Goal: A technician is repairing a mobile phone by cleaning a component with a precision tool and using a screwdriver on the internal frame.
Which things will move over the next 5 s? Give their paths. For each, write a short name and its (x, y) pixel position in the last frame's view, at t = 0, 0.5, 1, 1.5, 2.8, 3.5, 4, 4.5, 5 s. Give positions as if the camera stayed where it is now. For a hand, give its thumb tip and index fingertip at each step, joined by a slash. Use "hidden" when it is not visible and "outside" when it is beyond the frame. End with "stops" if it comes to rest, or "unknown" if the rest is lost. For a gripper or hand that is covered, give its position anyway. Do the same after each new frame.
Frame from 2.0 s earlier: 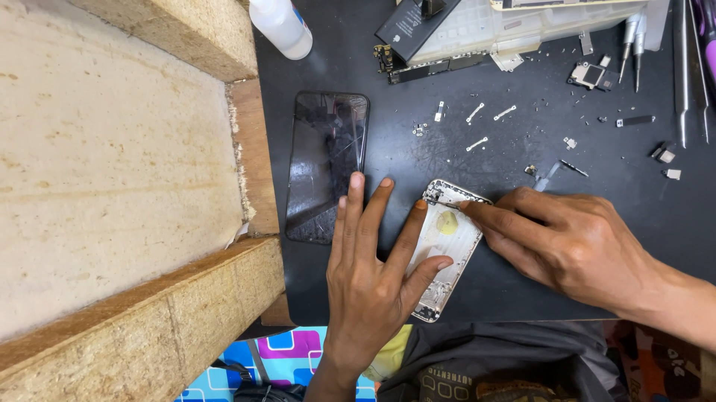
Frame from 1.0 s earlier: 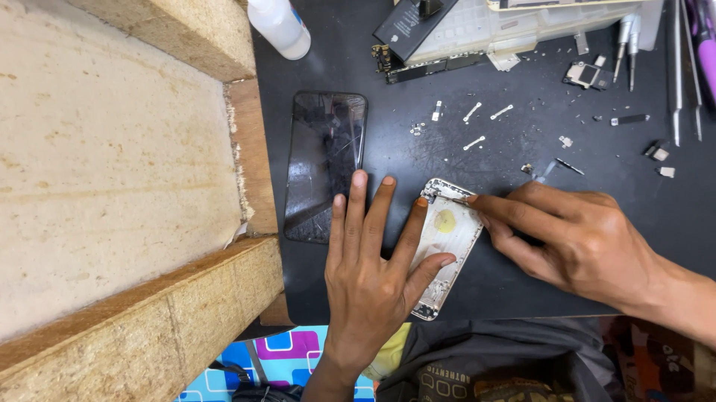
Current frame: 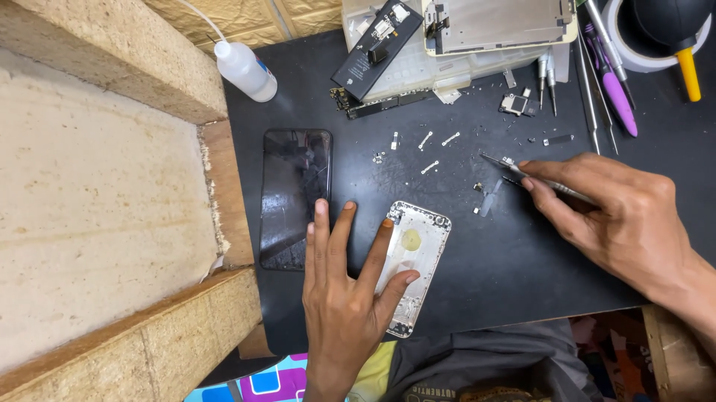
silver precision screwdriver: (539, 180) (543, 179) (546, 177) (547, 176) (457, 236) (446, 231) (446, 241) stops
right hand: (529, 190)/(523, 173) (532, 187)/(525, 170) (534, 185)/(527, 170) (538, 186)/(531, 171) (455, 245)/(451, 228) (443, 240)/(440, 224) (446, 249)/(442, 232) (443, 255)/(436, 236) (442, 252)/(436, 233)

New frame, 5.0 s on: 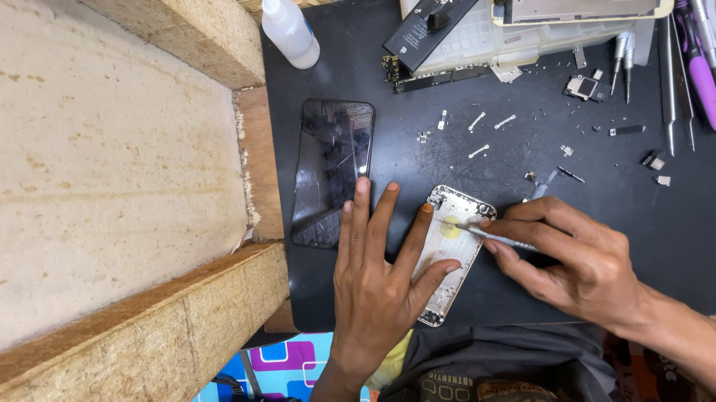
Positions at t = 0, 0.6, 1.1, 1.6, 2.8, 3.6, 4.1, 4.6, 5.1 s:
silver precision screwdriver: (489, 236) (492, 223) (491, 221) (492, 221) (499, 217) stops
right hand: (488, 244)/(483, 223) (488, 229)/(490, 216) (489, 228)/(490, 215) (489, 230)/(489, 212) (484, 225)/(500, 213) (476, 232)/(500, 200) (481, 227)/(502, 209) stops

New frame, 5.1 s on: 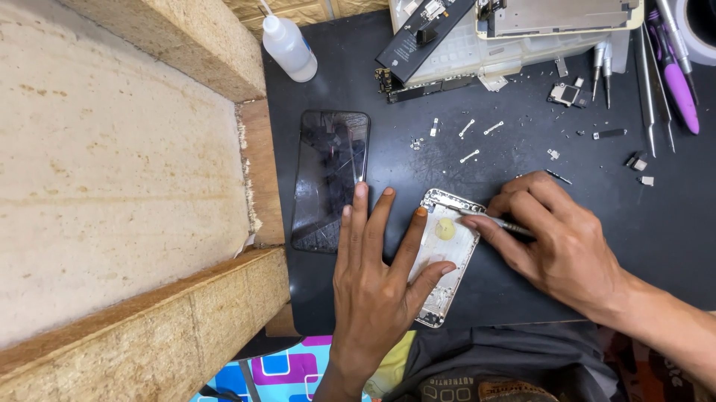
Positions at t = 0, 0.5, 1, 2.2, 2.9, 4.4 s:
silver precision screwdriver: (488, 219) (489, 217) (604, 170) (583, 175) (583, 177) (480, 227)
right hand: (470, 226)/(495, 212) (472, 228)/(491, 211) (584, 171)/(611, 168) (560, 176)/(580, 172) (566, 175)/(581, 173) (477, 240)/(472, 218)

